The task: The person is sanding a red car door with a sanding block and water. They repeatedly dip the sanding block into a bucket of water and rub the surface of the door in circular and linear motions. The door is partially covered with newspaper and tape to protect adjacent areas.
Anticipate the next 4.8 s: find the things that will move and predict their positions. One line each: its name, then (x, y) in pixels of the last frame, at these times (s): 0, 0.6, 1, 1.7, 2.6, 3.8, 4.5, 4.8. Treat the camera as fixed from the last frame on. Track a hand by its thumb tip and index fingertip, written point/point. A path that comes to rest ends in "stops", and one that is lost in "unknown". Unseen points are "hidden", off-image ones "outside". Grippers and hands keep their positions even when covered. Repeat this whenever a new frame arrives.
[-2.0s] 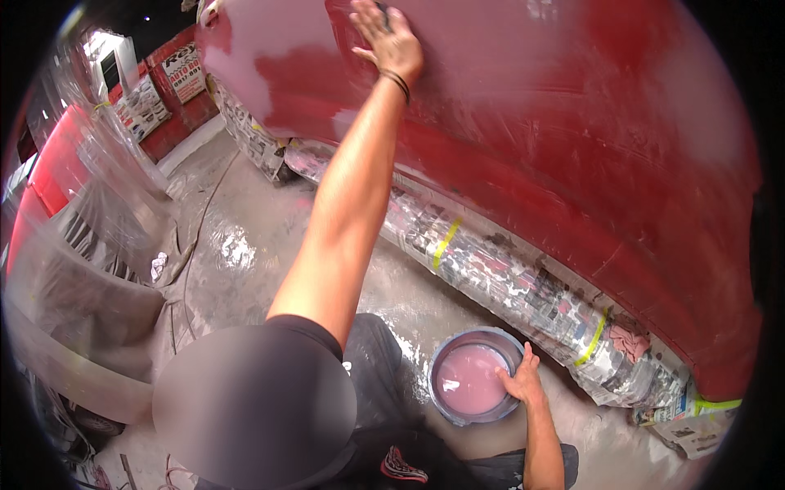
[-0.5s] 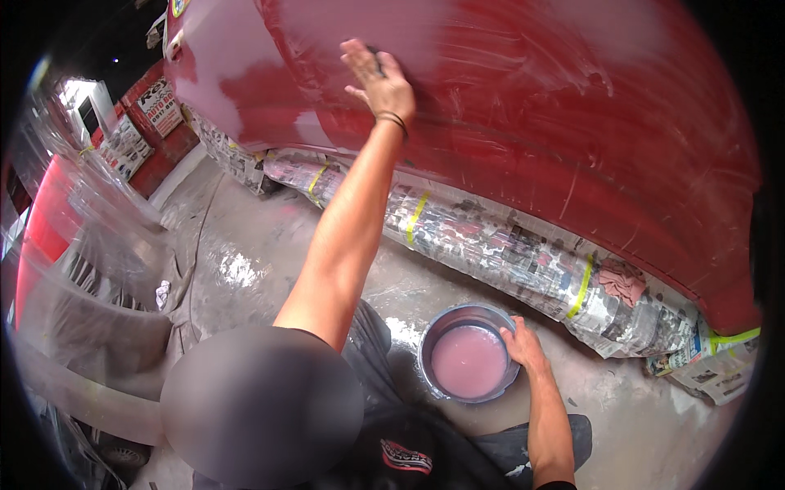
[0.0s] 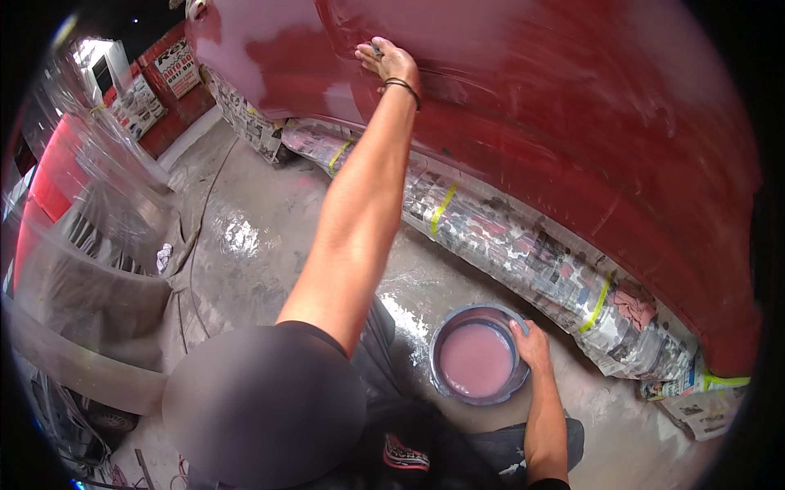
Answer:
gray sanding block: (377, 51) (427, 45) outside outside hidden outside outside outside
left hand: (394, 34)/(372, 43) (439, 38)/(402, 27) outside outside unknown

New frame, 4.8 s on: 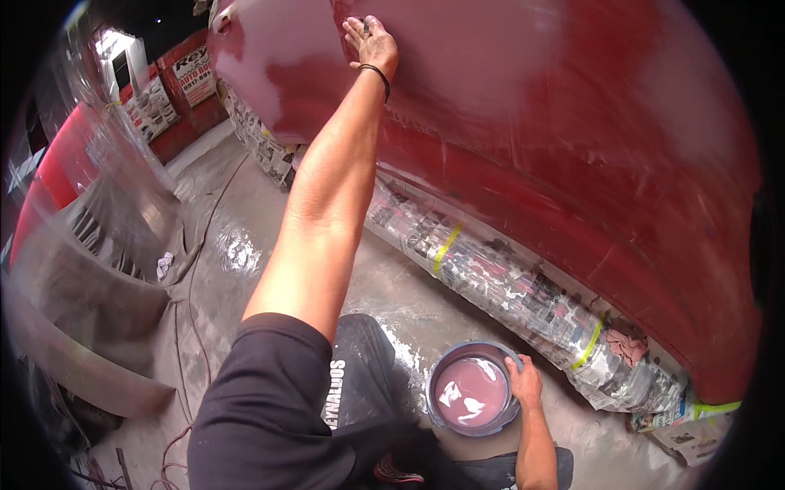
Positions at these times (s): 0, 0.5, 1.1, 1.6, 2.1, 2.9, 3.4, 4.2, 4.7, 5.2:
gray sanding block: (365, 28) (411, 64) (501, 132) (486, 97) (617, 101) (690, 161) (715, 135) outside (576, 99) (573, 182)
left hand: (383, 18)/(359, 16) (431, 60)/(398, 53) (520, 133)/(476, 108) (511, 112)/(480, 75) (619, 137)/(625, 92) (678, 170)/(715, 165) (695, 135)/(726, 126) (598, 8)/outside (586, 122)/(618, 94) (572, 201)/(607, 181)

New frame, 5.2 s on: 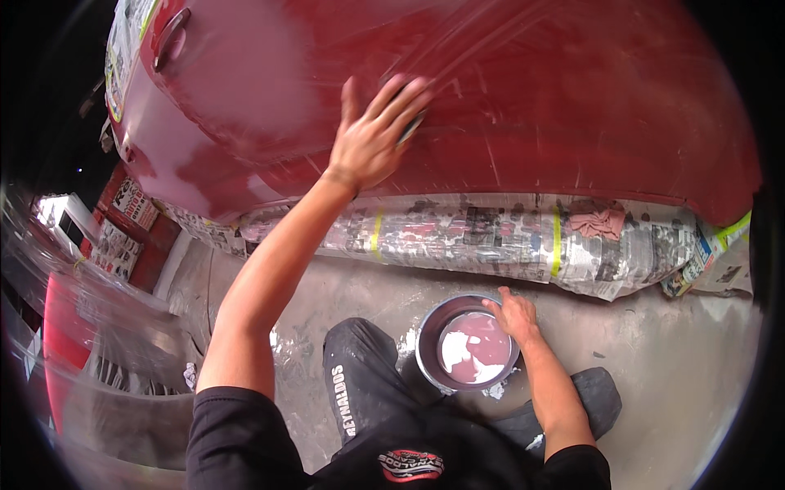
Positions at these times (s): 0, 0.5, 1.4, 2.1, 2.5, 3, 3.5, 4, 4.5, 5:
gray sanding block: (404, 115) (477, 337) (481, 316) outside (275, 1) (346, 39) (537, 47) (646, 94) (717, 111) (716, 151)
left hand: (418, 131)/(432, 92) (480, 352)/(480, 336) (455, 284)/(454, 273) (468, 301)/(461, 303) (471, 303)/(464, 302) (467, 302)/(455, 299) (466, 302)/(454, 302) (459, 301)/(443, 301) (464, 300)/(449, 302) (458, 300)/(441, 302)
right hand: (486, 304)/(503, 292) (492, 302)/(500, 283) (499, 305)/(484, 302) outside (272, 17)/outside (346, 59)/(326, 21) (505, 38)/(552, 6) (624, 72)/(673, 86) (709, 87)/(726, 107) (712, 133)/(726, 144)

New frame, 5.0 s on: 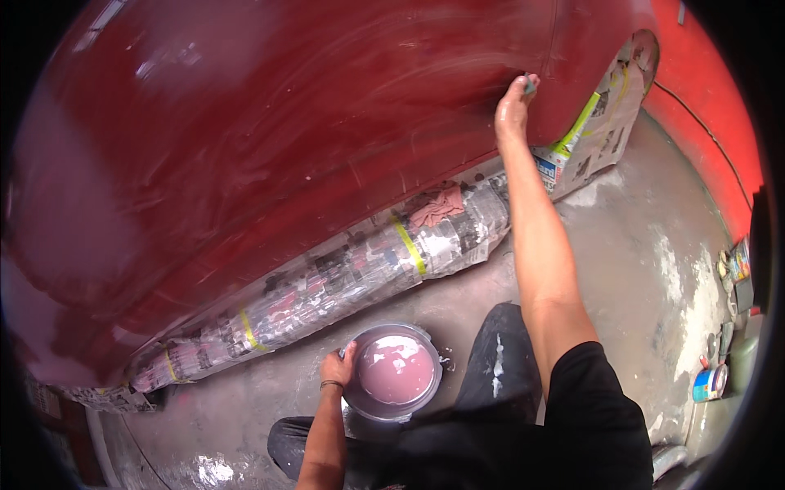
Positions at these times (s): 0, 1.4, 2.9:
gray sanding block: (527, 87) (222, 198) (134, 212)
left hand: (353, 343)/(341, 353) (355, 348)/(343, 355) (377, 332)/(375, 337)
right hand: (520, 75)/(537, 75) (224, 235)/(200, 197) (159, 217)/(120, 225)

